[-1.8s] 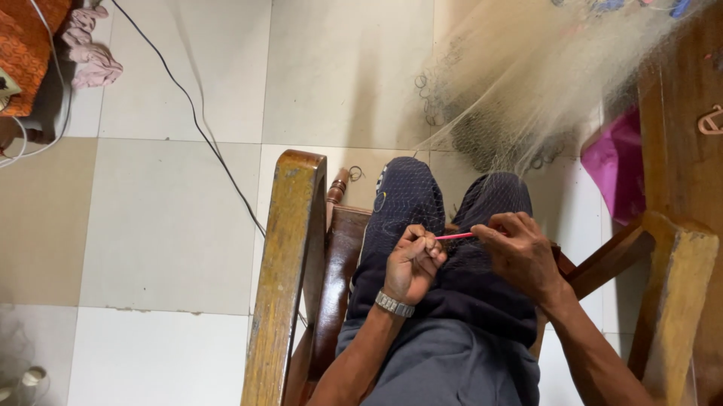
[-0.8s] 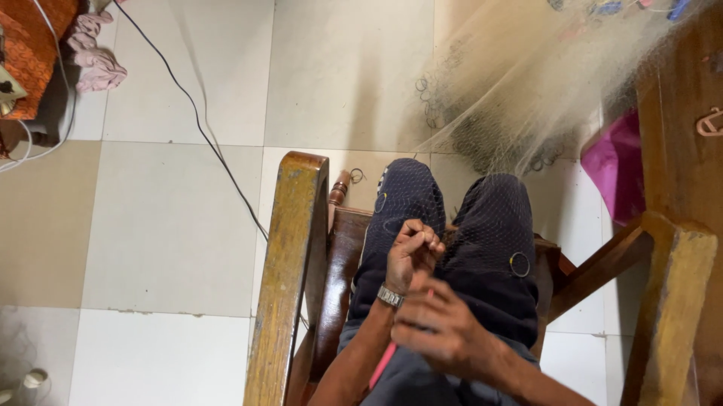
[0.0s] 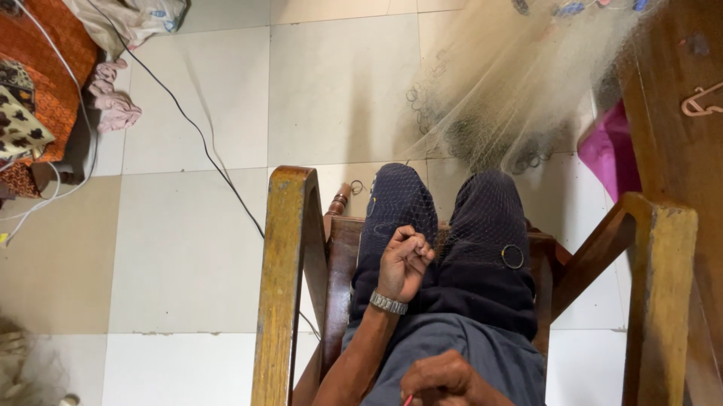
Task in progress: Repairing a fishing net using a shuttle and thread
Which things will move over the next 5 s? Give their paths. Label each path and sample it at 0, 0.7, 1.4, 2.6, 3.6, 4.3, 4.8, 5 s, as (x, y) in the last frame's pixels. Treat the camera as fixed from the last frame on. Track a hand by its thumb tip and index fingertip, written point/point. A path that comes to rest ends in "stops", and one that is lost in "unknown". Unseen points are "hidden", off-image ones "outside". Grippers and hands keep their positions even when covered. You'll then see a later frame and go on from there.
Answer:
pink netting shuttle: (410, 399) (405, 389) (397, 396) (382, 391) (415, 247) (256, 252) (239, 224) (235, 220)
fine translucent fishing net: (504, 100) (513, 106) (517, 104) (503, 99) (495, 96) (491, 100) stops
left hand: (417, 240)/(411, 234) (443, 246)/(423, 228) (433, 243)/(420, 235) (415, 245)/(414, 252) (423, 243)/(420, 244) (411, 241)/(419, 241) (422, 248)/(422, 245) (421, 248)/(422, 245)
right hand: (408, 402)/(407, 404) (408, 391)/(404, 385) (399, 398)/(395, 390) (390, 387)/(391, 388) (412, 254)/(417, 248) (270, 250)/(258, 249) (248, 223)/(240, 221) (244, 220)/(235, 217)

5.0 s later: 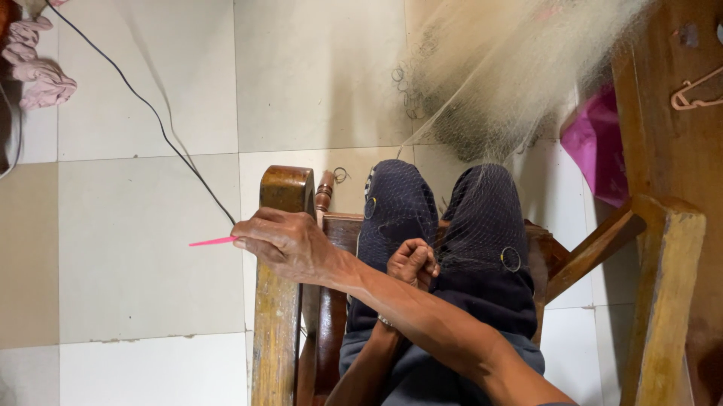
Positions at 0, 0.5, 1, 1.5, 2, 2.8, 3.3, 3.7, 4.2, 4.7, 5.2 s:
pink netting shuttle: (228, 240) (225, 249) (379, 192) (458, 260) (443, 249) (432, 238) (421, 220) (426, 176) (309, 389) (301, 352) (304, 363)
fine translucent fishing net: (498, 92) (499, 92) (504, 90) (507, 91) (501, 89) (501, 87) (507, 88) (509, 88) (513, 92) (515, 94) (526, 96)
left hand: (425, 248)/(424, 244) (430, 248)/(430, 248) (430, 255)/(423, 258) (428, 249)/(427, 252) (432, 246)/(428, 247) (430, 240)/(431, 239) (431, 236)/(433, 246) (433, 241)/(433, 240) (432, 249)/(430, 250) (416, 248)/(409, 242) (441, 241)/(422, 236)
right hand: (239, 239)/(228, 237) (238, 246)/(228, 245) (375, 205)/(374, 199) (470, 269)/(463, 257) (459, 261)/(448, 248) (437, 249)/(437, 228) (421, 224)/(420, 222) (411, 176)/(410, 171) (316, 396)/(296, 388) (311, 358)/(295, 354) (315, 368)/(296, 360)

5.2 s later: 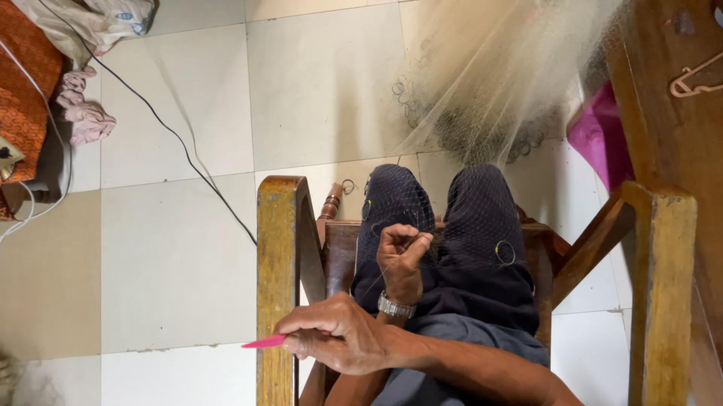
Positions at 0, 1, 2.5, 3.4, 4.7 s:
pink netting shuttle: (278, 341) (273, 353) (300, 307) (445, 214) hidden
fine translucent fishing net: (494, 96) (483, 94) (491, 91) (475, 93) (463, 91)
left hand: (428, 238)/(408, 235) (413, 258)/(415, 265) (404, 246)/(410, 249) (440, 258)/(436, 256) (439, 268)/(435, 258)
right hand: (285, 343)/(272, 340) (283, 356)/(278, 356) (315, 297)/(306, 301) (461, 202)/(458, 215) (408, 224)/(415, 235)

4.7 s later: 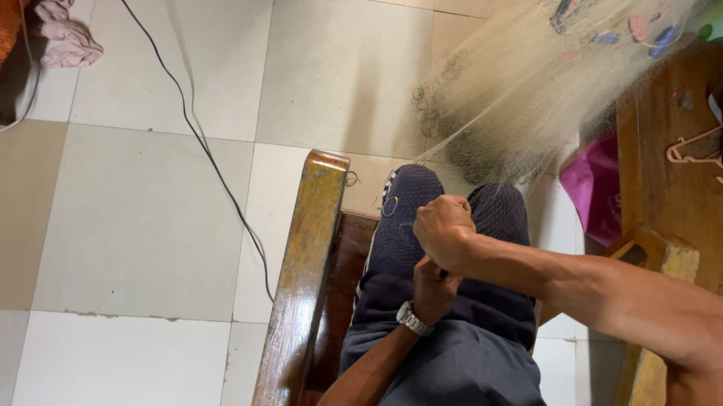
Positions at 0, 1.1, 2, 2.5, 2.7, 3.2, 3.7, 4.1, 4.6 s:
pink netting shuttle: hidden (340, 233) (321, 263) (312, 259) (317, 249) (309, 254) (299, 256) (293, 266) (368, 256)
fine translucent fishing net: (522, 108) (518, 120) (533, 114) (534, 110) (533, 111) (535, 110) (536, 107) (540, 104) (536, 108)
left hand: (458, 274)/(457, 263) (420, 261)/(420, 259) (427, 252)/(419, 245) (433, 244)/(428, 240) (427, 246)/(421, 241) (432, 243)/(425, 238) (431, 244)/(426, 240) (433, 238)/(423, 235) (431, 240)/(417, 233)
right hand: (440, 225)/(444, 237) (353, 236)/(343, 232) (335, 250)/(327, 253) (326, 246)/(317, 248) (329, 238)/(320, 238) (325, 244)/(316, 247) (314, 247)/(306, 248) (313, 255)/(300, 257) (351, 265)/(356, 267)

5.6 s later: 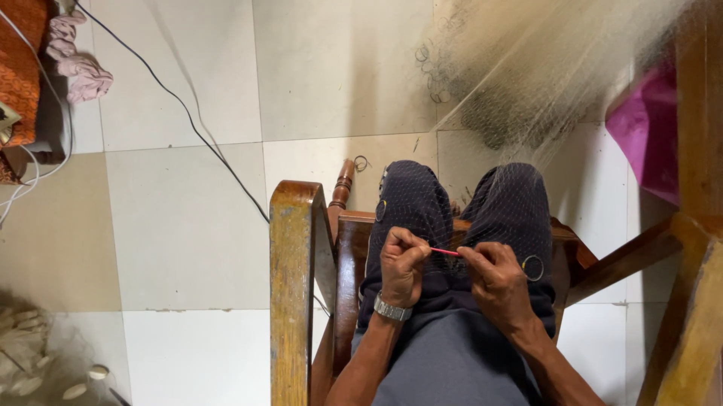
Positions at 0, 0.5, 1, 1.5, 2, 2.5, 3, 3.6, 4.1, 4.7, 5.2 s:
pink netting shuttle: (454, 254) (444, 248) (419, 231) (322, 365) (297, 346) (288, 356) (277, 335) (459, 229) (416, 239) (312, 388) (308, 374)
left hand: (429, 250)/(409, 243) (436, 250)/(415, 239) (433, 239)/(423, 238) (430, 249)/(415, 241) (424, 262)/(410, 259) (425, 262)/(410, 259) (417, 260)/(414, 261) (418, 235)/(420, 245) (422, 235)/(426, 244) (420, 242)/(422, 241) (423, 246)/(408, 237)
right hand: (470, 259)/(460, 252) (457, 254)/(446, 241) (418, 231)/(419, 228) (331, 357)/(323, 356) (305, 350)/(299, 358) (294, 355)/(287, 362) (288, 335)/(275, 337) (478, 229)/(469, 229) (422, 242)/(421, 238) (331, 369)/(321, 370) (318, 360)/(317, 365)

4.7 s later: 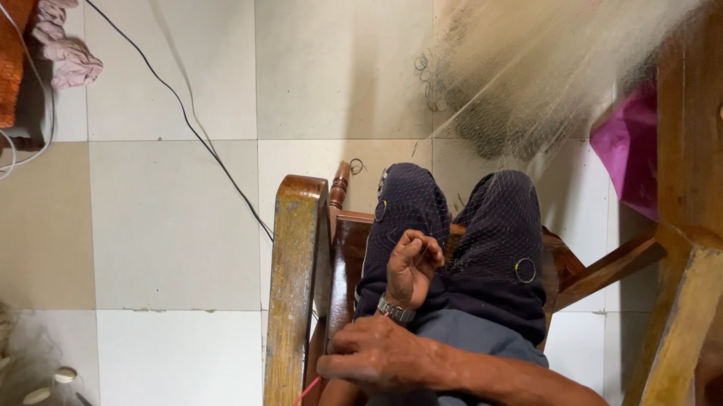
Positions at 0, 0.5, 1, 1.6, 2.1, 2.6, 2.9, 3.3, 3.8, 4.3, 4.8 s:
pink netting shuttle: (316, 382) (313, 368) (308, 358) (292, 343) (287, 333) (283, 334) (348, 296) (492, 193) (454, 232) (427, 245) (359, 240)
fine translucent fishing net: (531, 90) (538, 90) (536, 87) (527, 86) (527, 86) (522, 84) (518, 85) (515, 86) (502, 87) (501, 90) (511, 85)
left hand: (420, 242)/(421, 242) (423, 246)/(409, 237) (423, 242)/(415, 240) (422, 239)/(409, 236) (429, 242)/(416, 241) (434, 258)/(420, 249) (430, 262)/(425, 251) (444, 249)/(439, 253) (442, 262)/(436, 262) (450, 270)/(443, 273) (446, 264)/(440, 264)
right hand: (336, 363)/(325, 365) (324, 353)/(322, 359) (320, 351)/(314, 347) (305, 337)/(295, 331) (299, 329)/(291, 323) (295, 330)/(286, 323) (364, 295)/(350, 290) (486, 199)/(484, 189) (462, 228)/(465, 235) (436, 242)/(426, 236) (370, 243)/(369, 240)

